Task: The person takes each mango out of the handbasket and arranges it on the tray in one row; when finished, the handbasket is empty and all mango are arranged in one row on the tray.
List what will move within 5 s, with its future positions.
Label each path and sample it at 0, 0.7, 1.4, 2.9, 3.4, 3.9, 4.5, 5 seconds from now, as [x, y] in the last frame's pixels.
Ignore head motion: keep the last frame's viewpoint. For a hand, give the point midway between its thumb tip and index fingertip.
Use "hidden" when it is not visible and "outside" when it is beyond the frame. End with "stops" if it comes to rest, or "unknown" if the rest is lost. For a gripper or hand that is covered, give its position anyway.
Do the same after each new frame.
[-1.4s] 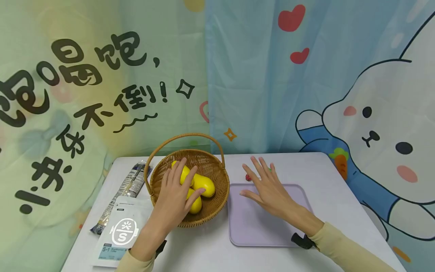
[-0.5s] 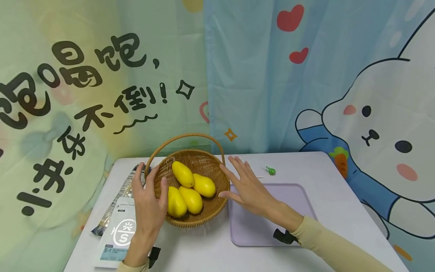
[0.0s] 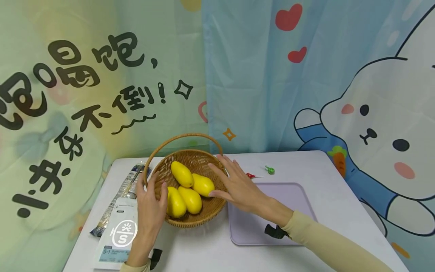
yellow mango: [203, 185] [203, 185] [203, 185] [203, 186] [205, 182] [207, 177] [222, 174] [245, 177]
right hand: [215, 177] [203, 170] [201, 173] [203, 182] [206, 179] [209, 173] [226, 169] [249, 172]

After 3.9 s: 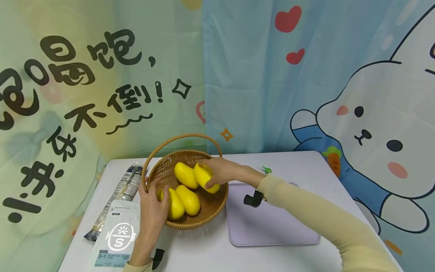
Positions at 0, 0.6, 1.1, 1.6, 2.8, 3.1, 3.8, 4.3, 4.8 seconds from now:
yellow mango: [207, 178] [223, 175] [244, 178] [241, 197] [240, 200] stops
right hand: [208, 174] [225, 170] [248, 173] [244, 190] [244, 192] [243, 180] [217, 166] [197, 164] [188, 173]

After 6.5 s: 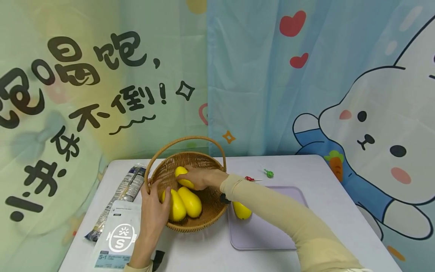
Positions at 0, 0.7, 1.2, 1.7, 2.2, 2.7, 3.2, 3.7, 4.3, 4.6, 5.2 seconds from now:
yellow mango: [186, 178] [188, 178] [194, 176] [217, 173] [253, 171] [264, 191] [264, 200] stops
right hand: [191, 181] [193, 183] [197, 182] [220, 178] [252, 173] [262, 189] [261, 197] [260, 196] [261, 190] [257, 180] [223, 176]

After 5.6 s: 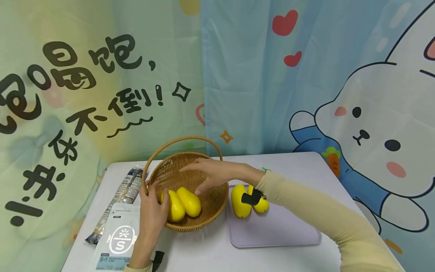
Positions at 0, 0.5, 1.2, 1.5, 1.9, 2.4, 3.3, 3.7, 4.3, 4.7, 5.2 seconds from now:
yellow mango: [190, 202] [190, 202] [189, 203] [189, 203] [191, 202] [194, 201] [208, 186] [221, 180] [265, 178] [280, 188] [279, 198]
right hand: [194, 180] [190, 193] [189, 200] [189, 201] [192, 200] [195, 200] [210, 185] [224, 180] [266, 176] [279, 184] [278, 193]

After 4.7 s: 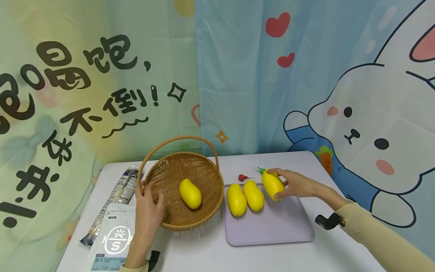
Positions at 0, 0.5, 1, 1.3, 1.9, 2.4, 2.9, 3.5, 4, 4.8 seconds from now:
yellow mango: [274, 186] [273, 195] [271, 195] [271, 196] [268, 194] stops
right hand: [274, 183] [273, 192] [272, 194] [272, 193] [273, 179] [251, 166] [210, 168] [187, 180] [188, 188] [192, 192]

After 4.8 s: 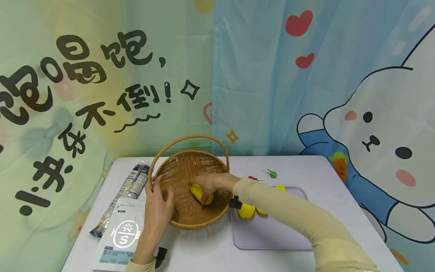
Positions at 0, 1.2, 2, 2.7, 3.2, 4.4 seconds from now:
yellow mango: [201, 193] [200, 176] [242, 173] [290, 182] [302, 195] [301, 203]
right hand: [200, 192] [200, 177] [243, 173] [289, 180] [300, 191] [298, 198]

